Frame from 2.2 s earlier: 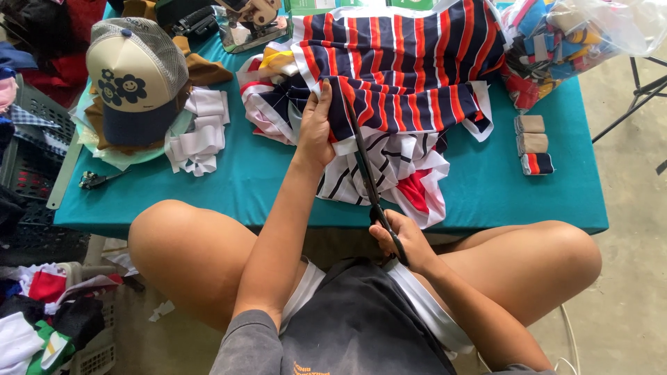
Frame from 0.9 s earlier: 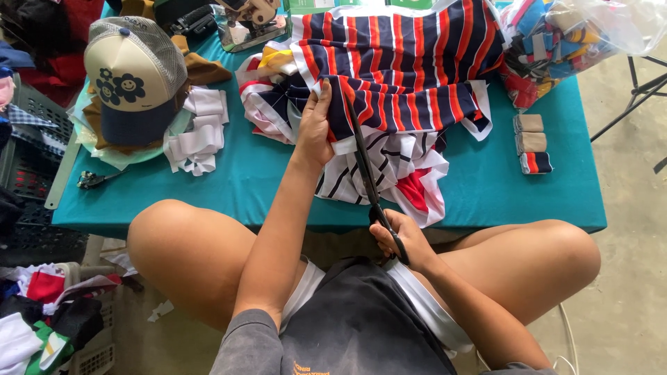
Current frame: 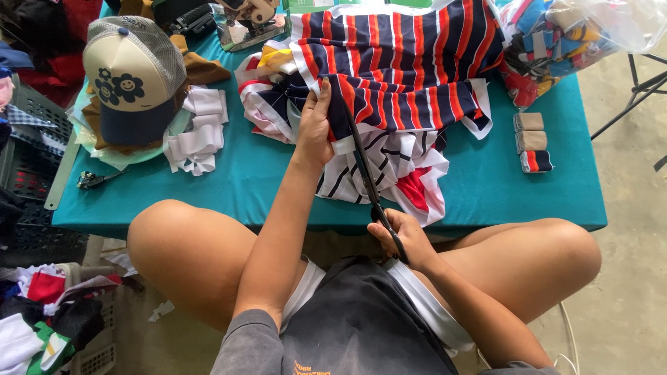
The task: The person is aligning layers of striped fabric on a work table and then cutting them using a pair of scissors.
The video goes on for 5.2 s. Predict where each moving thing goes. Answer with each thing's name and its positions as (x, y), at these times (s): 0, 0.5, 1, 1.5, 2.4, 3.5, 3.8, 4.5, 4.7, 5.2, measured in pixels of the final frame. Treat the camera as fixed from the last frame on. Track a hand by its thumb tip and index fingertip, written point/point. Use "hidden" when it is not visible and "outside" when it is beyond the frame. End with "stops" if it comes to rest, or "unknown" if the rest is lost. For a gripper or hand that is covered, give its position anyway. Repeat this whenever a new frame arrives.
large black scissors: (366, 175) (367, 175) (366, 175) (372, 179) (418, 170) (419, 159) (421, 146) (422, 143) (416, 148) (415, 166)
left hand: (328, 77)/(331, 88) (327, 78)/(331, 89) (327, 78)/(331, 88) (325, 76)/(332, 87) (334, 110)/(328, 132) (336, 119)/(335, 144) (354, 143)/(346, 146) (350, 115)/(353, 128) (353, 115)/(348, 132) (359, 126)/(334, 155)
right hand: (367, 226)/(376, 236) (365, 225)/(376, 237) (364, 225)/(375, 238) (380, 232)/(387, 231) (431, 217)/(409, 218) (420, 210)/(399, 209) (419, 206)/(397, 198) (427, 192)/(397, 191) (428, 211)/(394, 207) (422, 225)/(395, 218)

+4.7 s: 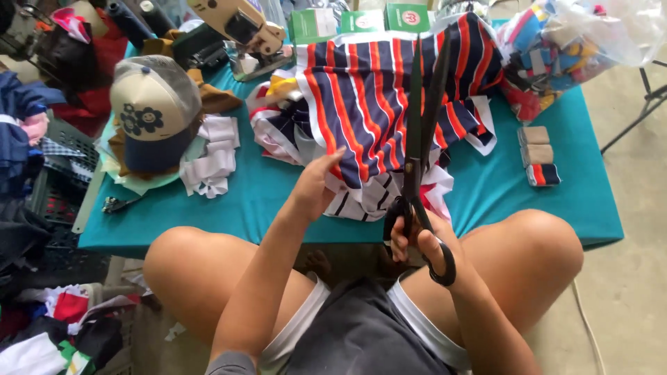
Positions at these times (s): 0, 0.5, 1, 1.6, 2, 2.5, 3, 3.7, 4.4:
large black scissors: (413, 172) (413, 188) (394, 201) (381, 213) (379, 206) (381, 203) (378, 206) (350, 212) (362, 206)
left hand: (351, 143)/(348, 159) (359, 151)/(337, 178) (345, 119)/(342, 145) (324, 112)/(317, 139) (332, 113)/(324, 135) (360, 142)/(352, 154) (325, 126)/(326, 143) (320, 124)/(317, 133) (351, 137)/(348, 145)
right hand: (427, 233)/(396, 229) (421, 247)/(397, 240) (409, 256)/(398, 255) (397, 266)/(404, 273) (395, 260)/(402, 269) (393, 251)/(396, 261) (388, 250)/(402, 265) (361, 252)/(357, 264) (367, 240)/(359, 254)

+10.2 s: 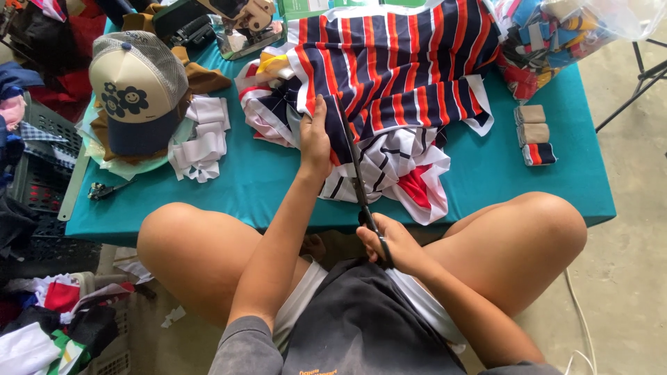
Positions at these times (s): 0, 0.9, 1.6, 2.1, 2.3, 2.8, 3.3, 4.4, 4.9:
large black scissors: (360, 185) (394, 189) (375, 185) (378, 179) (379, 179) (372, 179) (371, 187) (367, 183) (366, 180)
left hand: (320, 94)/(333, 110) (329, 84)/(336, 91) (336, 100)/(346, 117) (359, 131)/(369, 144) (362, 136)/(372, 141) (351, 108)/(349, 121) (333, 111)/(343, 125) (326, 108)/(341, 116) (327, 112)/(339, 116)
right hand: (355, 227)/(365, 240) (410, 243)/(394, 244) (382, 236)/(376, 241) (375, 222)/(377, 233) (377, 220)/(378, 231) (371, 224)/(376, 235) (375, 232)/(372, 241) (366, 227)/(368, 235) (363, 229)/(369, 233)

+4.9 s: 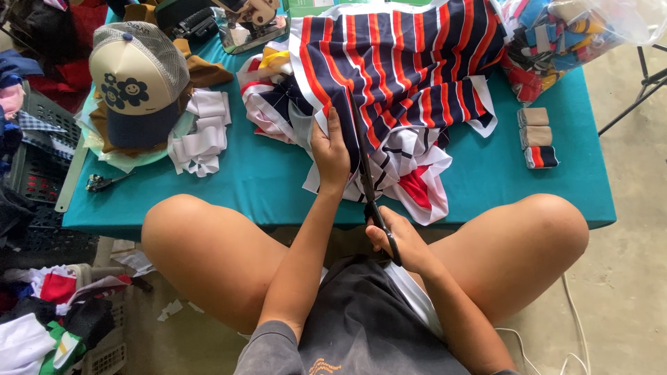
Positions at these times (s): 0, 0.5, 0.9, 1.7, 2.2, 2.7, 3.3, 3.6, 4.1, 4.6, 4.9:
large black scissors: (367, 179) (367, 181) (367, 180) (366, 177) (366, 176) (366, 177) (368, 178) (365, 182) (422, 143) (420, 157) (468, 123)
navy and red striped fabric: (394, 71) (392, 72) (393, 72) (392, 72) (393, 71) (394, 71) (394, 71) (396, 73) (412, 62) (397, 69) (403, 69)
left hand: (330, 110)/(342, 115) (328, 116)/(338, 109) (328, 119)/(336, 108) (329, 118)/(339, 109) (330, 119)/(340, 109) (327, 119)/(335, 107) (327, 117)/(338, 108) (316, 116)/(323, 111) (333, 86)/(324, 52) (285, 83)/(293, 85) (346, 91)/(349, 100)
right hand: (362, 229)/(368, 233) (364, 226)/(369, 236) (362, 225)/(368, 237) (363, 223)/(371, 236) (362, 221)/(372, 234) (364, 220)/(374, 234) (365, 221)/(377, 235) (369, 230)/(379, 243) (444, 192)/(438, 208) (434, 181)/(439, 208) (469, 149)/(457, 174)

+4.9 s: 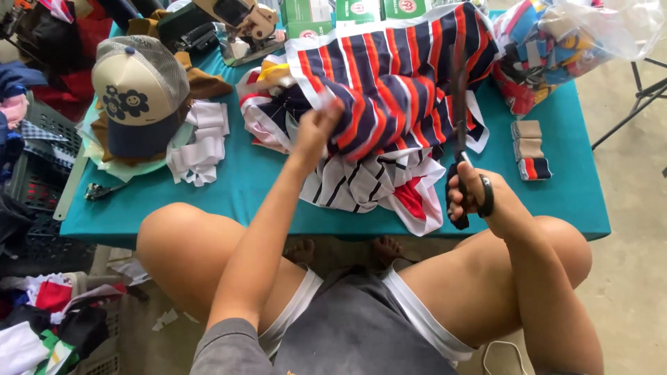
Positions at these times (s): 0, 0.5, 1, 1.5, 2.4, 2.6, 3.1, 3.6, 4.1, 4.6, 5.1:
large black scissors: (461, 135) (465, 138) (454, 134) (445, 139) (390, 192) (380, 201) (359, 207) (363, 199) (363, 201) (362, 203) (358, 208)
left hand: (341, 104)/(344, 112) (362, 106)/(352, 119) (356, 134)/(356, 139) (350, 104)/(356, 115) (307, 79)/(313, 59) (315, 86)/(315, 61) (308, 83)/(308, 65) (299, 87)/(307, 83) (316, 105)/(342, 131) (319, 90)/(315, 120) (323, 93)/(326, 103)
right hand: (462, 160)/(450, 185) (466, 153)/(447, 178) (451, 157)/(439, 181) (442, 162)/(434, 186) (432, 238)/(399, 248) (421, 242)/(395, 256) (389, 244)/(370, 258) (387, 246)/(361, 249) (374, 244)/(366, 248) (385, 236)/(368, 252) (384, 247)/(359, 258)

